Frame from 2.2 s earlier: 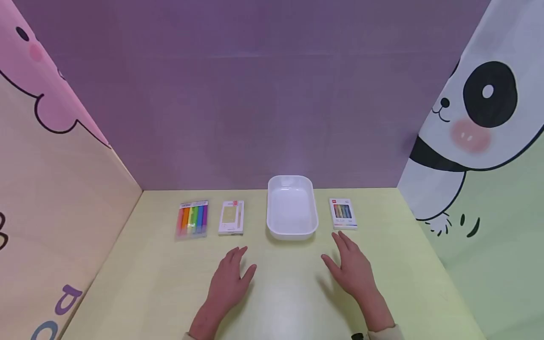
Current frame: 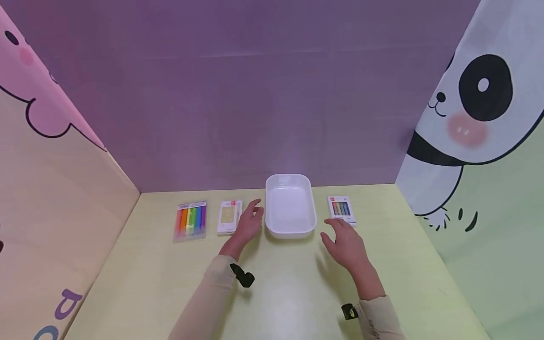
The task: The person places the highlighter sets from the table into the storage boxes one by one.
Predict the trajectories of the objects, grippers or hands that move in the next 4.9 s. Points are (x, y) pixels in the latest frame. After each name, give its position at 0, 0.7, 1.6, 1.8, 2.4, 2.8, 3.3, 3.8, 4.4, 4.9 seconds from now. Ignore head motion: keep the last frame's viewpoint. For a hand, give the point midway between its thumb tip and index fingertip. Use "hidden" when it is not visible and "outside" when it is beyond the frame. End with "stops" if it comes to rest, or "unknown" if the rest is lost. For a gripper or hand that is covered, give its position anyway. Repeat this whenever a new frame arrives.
right hand: (315, 226) (321, 225) (332, 202) (333, 201) (331, 203) (329, 205) (329, 208) (329, 209) (328, 210) (329, 205)

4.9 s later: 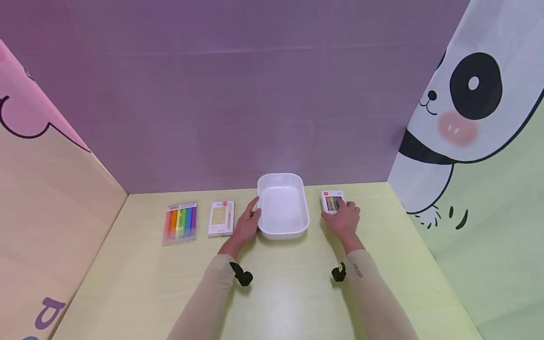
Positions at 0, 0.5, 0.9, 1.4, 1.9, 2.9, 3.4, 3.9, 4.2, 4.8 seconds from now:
white box of multicolored highlighters: (333, 203) (329, 194) (323, 187) (307, 182) (294, 182) (282, 192) (281, 197) (281, 211) stops
right hand: (322, 205) (318, 197) (312, 191) (296, 186) (284, 187) (272, 195) (271, 199) (274, 200) (277, 200) (288, 199)

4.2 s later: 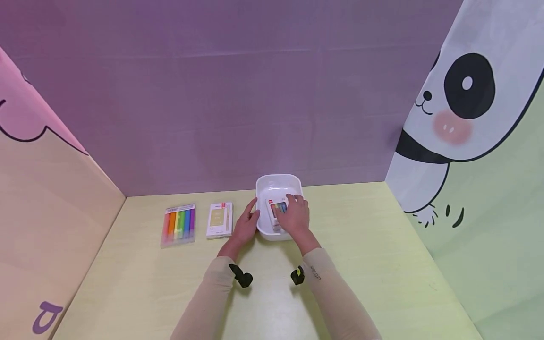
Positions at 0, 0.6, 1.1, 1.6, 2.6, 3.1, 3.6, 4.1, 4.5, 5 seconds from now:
left hand: (251, 202) (251, 203) (251, 203) (251, 203) (251, 203) (244, 204) (237, 209) (227, 215) (224, 217) (223, 218)
right hand: (275, 201) (286, 199) (293, 198) (296, 199) stops

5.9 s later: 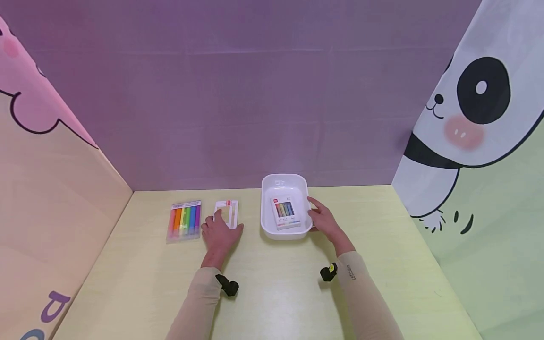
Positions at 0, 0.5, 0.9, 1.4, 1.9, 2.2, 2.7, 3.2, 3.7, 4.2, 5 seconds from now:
white and pink highlighter box with yellow panel: (225, 216) (225, 216) (227, 217) (229, 215) (231, 210) (233, 207) (239, 202) (246, 199) (253, 197) (262, 195) (272, 197)
left hand: (225, 216) (223, 216) (224, 217) (226, 215) (229, 211) (230, 208) (235, 204) (242, 201) (249, 199) (257, 197) (266, 198)

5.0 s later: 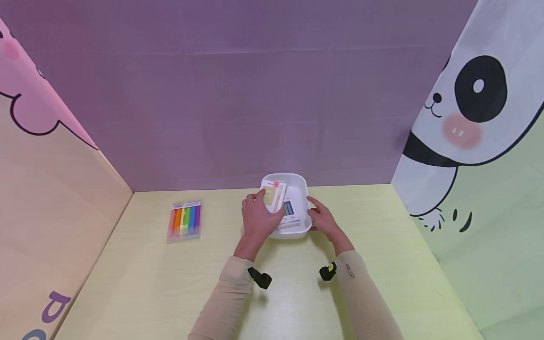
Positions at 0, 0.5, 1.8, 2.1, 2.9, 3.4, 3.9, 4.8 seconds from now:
white and pink highlighter box with yellow panel: (271, 196) (278, 198) (285, 214) stops
left hand: (266, 198) (272, 199) (266, 198) (262, 199) (249, 204) (238, 213) (225, 220) (204, 222)

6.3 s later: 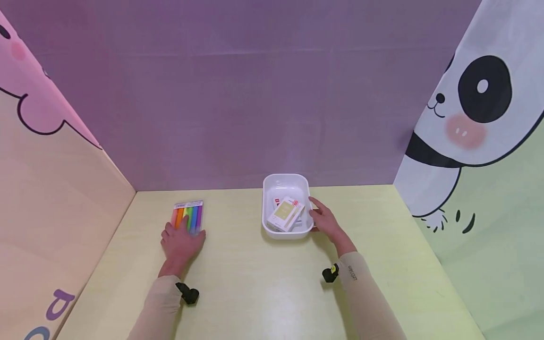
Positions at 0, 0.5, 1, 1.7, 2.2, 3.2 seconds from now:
clear pack of rainbow highlighters: (186, 221) (185, 221) (182, 219) (189, 217) (196, 211) (217, 202)
left hand: (190, 221) (187, 220) (184, 219) (191, 218) (198, 213) (219, 204)

